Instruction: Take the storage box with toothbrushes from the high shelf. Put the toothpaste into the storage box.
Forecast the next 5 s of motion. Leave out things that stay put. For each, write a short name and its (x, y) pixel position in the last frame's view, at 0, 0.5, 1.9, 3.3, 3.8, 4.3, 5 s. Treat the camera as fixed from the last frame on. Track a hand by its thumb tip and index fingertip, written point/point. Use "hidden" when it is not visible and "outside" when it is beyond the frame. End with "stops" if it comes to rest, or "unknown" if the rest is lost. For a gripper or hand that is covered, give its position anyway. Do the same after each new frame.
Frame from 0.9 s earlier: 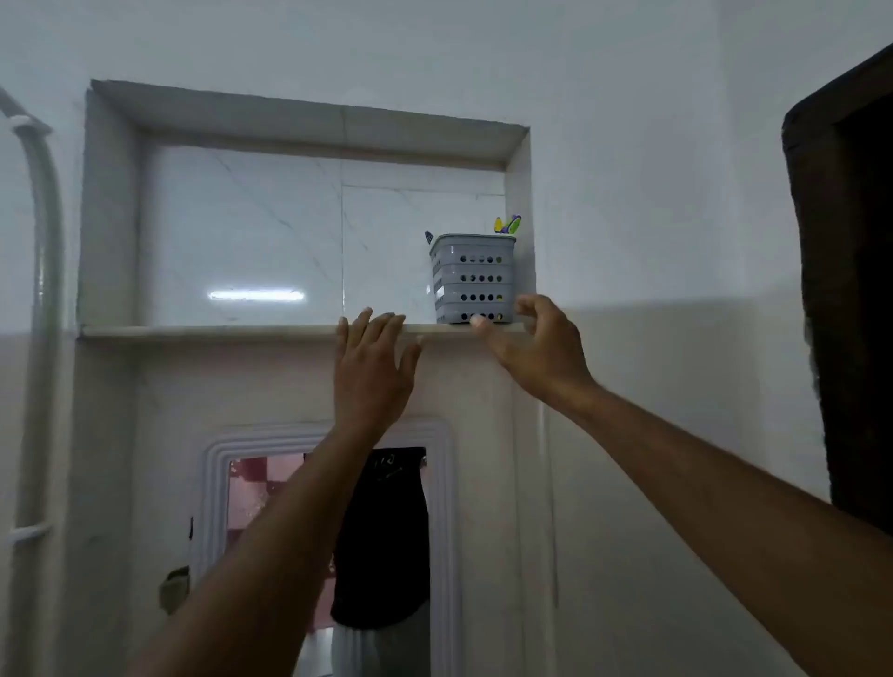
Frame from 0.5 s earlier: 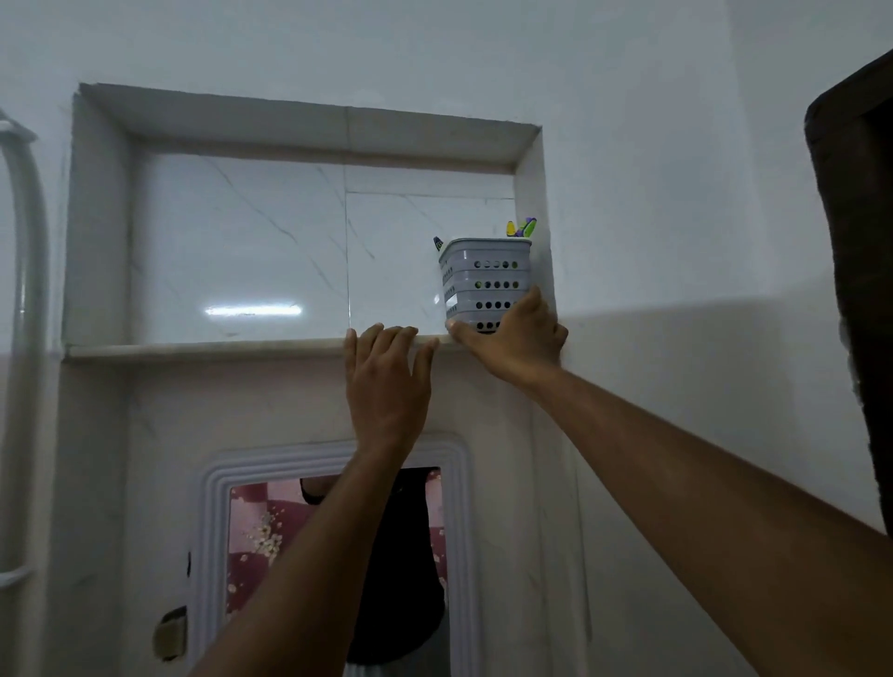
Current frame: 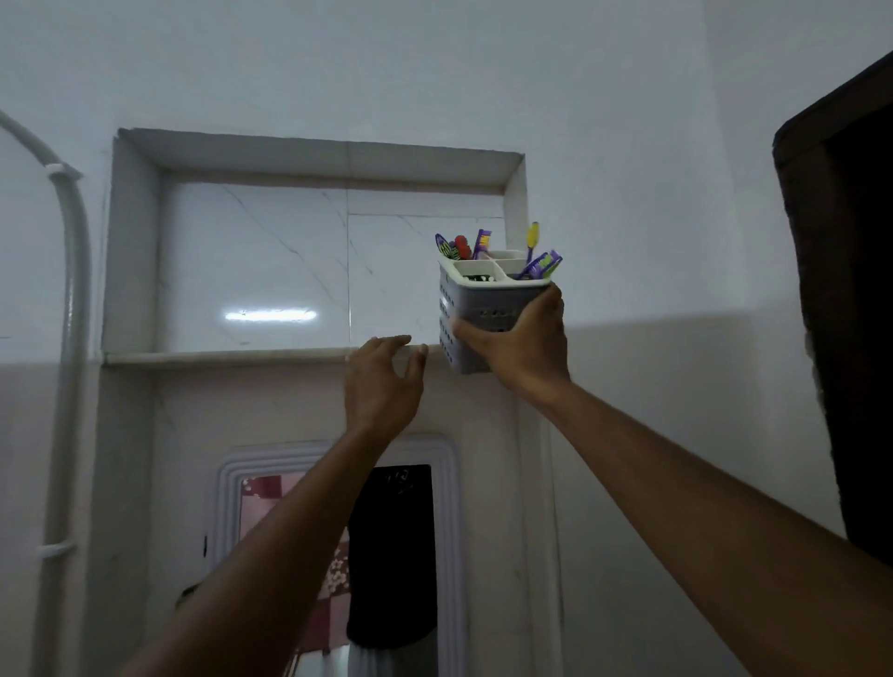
gray perforated toothbrush storage box: (491, 310) (546, 505) outside outside outside outside outside
left hand: (421, 343)/(407, 337) (450, 479)/(424, 446) outside outside outside outside outside
right hand: (448, 322)/(535, 281) (500, 537)/(576, 459) outside outside outside outside outside

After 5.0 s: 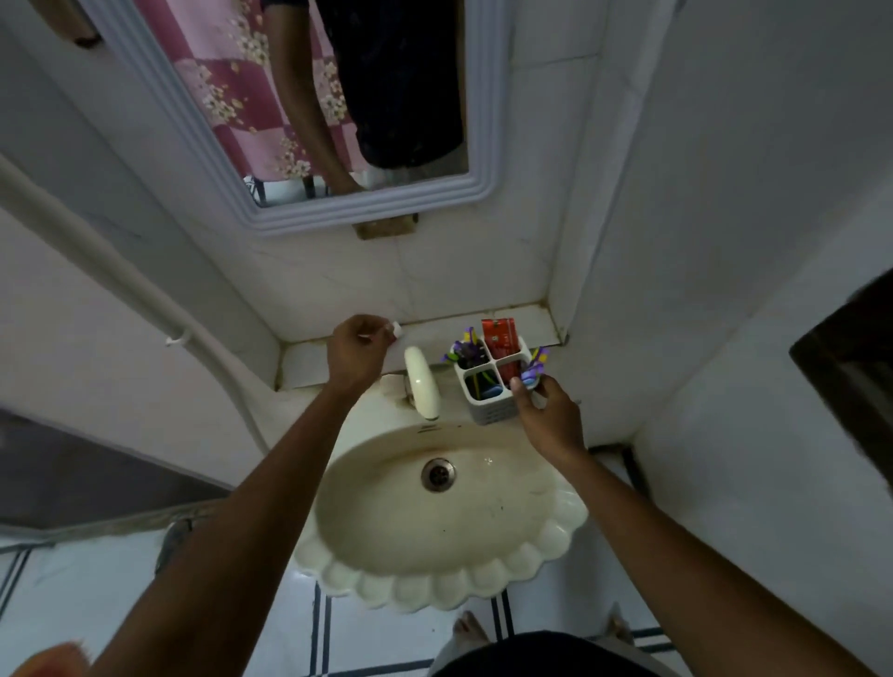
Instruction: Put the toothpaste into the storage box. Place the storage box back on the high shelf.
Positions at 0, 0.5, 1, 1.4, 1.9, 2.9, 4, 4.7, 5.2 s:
gray perforated toothbrush storage box: (494, 378) (480, 381) (477, 382) (476, 385) (485, 386) (478, 385) outside hidden hidden
dark red toothpaste tube with white cap: (374, 336) (372, 346) (369, 345) (428, 333) (464, 387) (464, 380) hidden hidden hidden
left hand: (389, 327)/(386, 330) (366, 349)/(357, 334) (380, 333)/(364, 355) (424, 334)/(414, 333) (465, 374)/(458, 377) (422, 351)/(415, 336) outside unknown
right hand: (514, 377)/(520, 385) (501, 384)/(506, 391) (496, 385)/(506, 391) (497, 386)/(505, 390) (496, 387)/(510, 394) (444, 410)/(519, 362) unknown

